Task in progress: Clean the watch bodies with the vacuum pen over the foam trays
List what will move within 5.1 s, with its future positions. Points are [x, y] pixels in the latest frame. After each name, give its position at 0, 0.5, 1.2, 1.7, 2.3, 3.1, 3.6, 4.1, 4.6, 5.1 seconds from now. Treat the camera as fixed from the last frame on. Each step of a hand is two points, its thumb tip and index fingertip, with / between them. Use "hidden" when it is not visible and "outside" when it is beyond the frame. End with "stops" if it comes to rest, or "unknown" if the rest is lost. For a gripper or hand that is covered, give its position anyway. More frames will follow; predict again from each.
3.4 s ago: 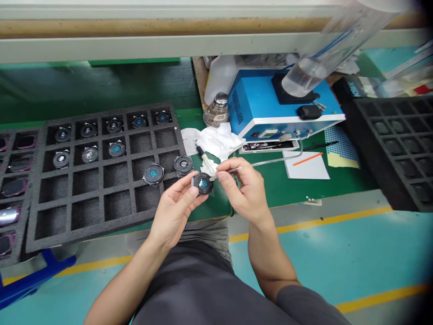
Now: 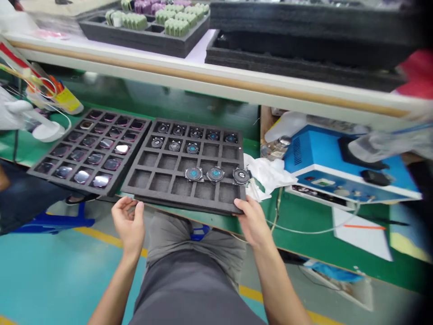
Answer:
round black watch body: [193, 148] [193, 148] [193, 148] [193, 148] [193, 148] [193, 148] [191, 155] [198, 141] [210, 142] [211, 144]
black foam tray of round watches: [188, 163] [197, 166] [201, 158] [215, 145] [218, 149] [187, 169] stops
black foam tray of square watches: hidden hidden [193, 201] [167, 204] [98, 161] [99, 142] stops
white syringe with black tip: [253, 183] [253, 183] [253, 183] [253, 183] [253, 183] [253, 183] [253, 183] [265, 178] [278, 148] [249, 147]
left hand: [142, 200]/[129, 196] [148, 195]/[146, 193] [154, 215]/[156, 215] [112, 226]/[120, 216] [42, 173]/[41, 169] unknown
right hand: [236, 199]/[233, 194] [248, 204]/[249, 188] [265, 196]/[267, 189] [274, 189]/[276, 172] [276, 200]/[279, 188] [229, 203]/[231, 192] [272, 202]/[271, 197] [276, 185]/[274, 178] [274, 141]/[270, 142] [246, 151]/[247, 150]

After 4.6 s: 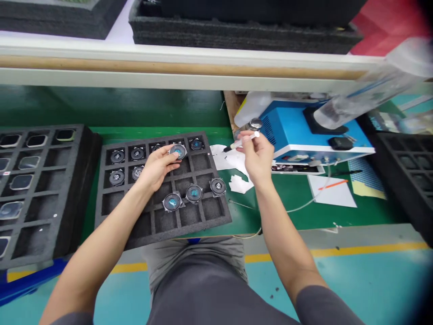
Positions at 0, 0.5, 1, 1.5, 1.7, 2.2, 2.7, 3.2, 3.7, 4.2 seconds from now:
round black watch body: [177, 152] [179, 154] [178, 156] [179, 155] [179, 156] [179, 157] [179, 157] [186, 158] [186, 163] [192, 166]
white syringe with black tip: [249, 137] [220, 139] [230, 160] [231, 153] [244, 136] [231, 139] [238, 131] [243, 132] [250, 148] [252, 151]
small white tissue: [219, 156] [219, 156] [219, 159] [221, 158] [225, 148] [216, 149] stops
left hand: [182, 155]/[179, 148] [183, 156]/[180, 151] [183, 158]/[180, 152] [184, 158]/[180, 152] [184, 158]/[181, 152] [183, 158]/[181, 153] [185, 158]/[180, 154] [187, 159]/[186, 152] [190, 164]/[189, 156] [195, 167]/[192, 162]
right hand: [245, 135]/[241, 135] [219, 146]/[219, 145] [229, 161]/[231, 162] [234, 157]/[235, 156] [244, 143]/[246, 141] [224, 143]/[229, 146] [237, 120]/[226, 122] [332, 95]/[246, 140] [317, 121]/[250, 161] [307, 122]/[254, 163]

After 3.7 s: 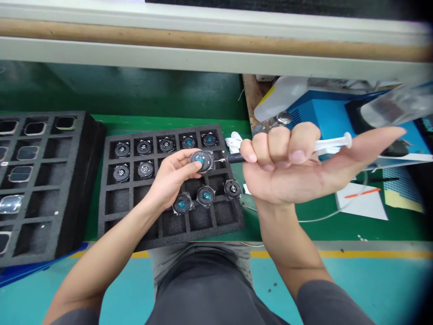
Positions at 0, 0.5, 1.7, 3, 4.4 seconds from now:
white syringe with black tip: [291, 150] [286, 152] [277, 153] [276, 152] [253, 169]
right hand: outside/[296, 170] [413, 120]/[295, 171] [391, 125]/[297, 169] [369, 124]/[291, 169] [245, 165]/[241, 158]

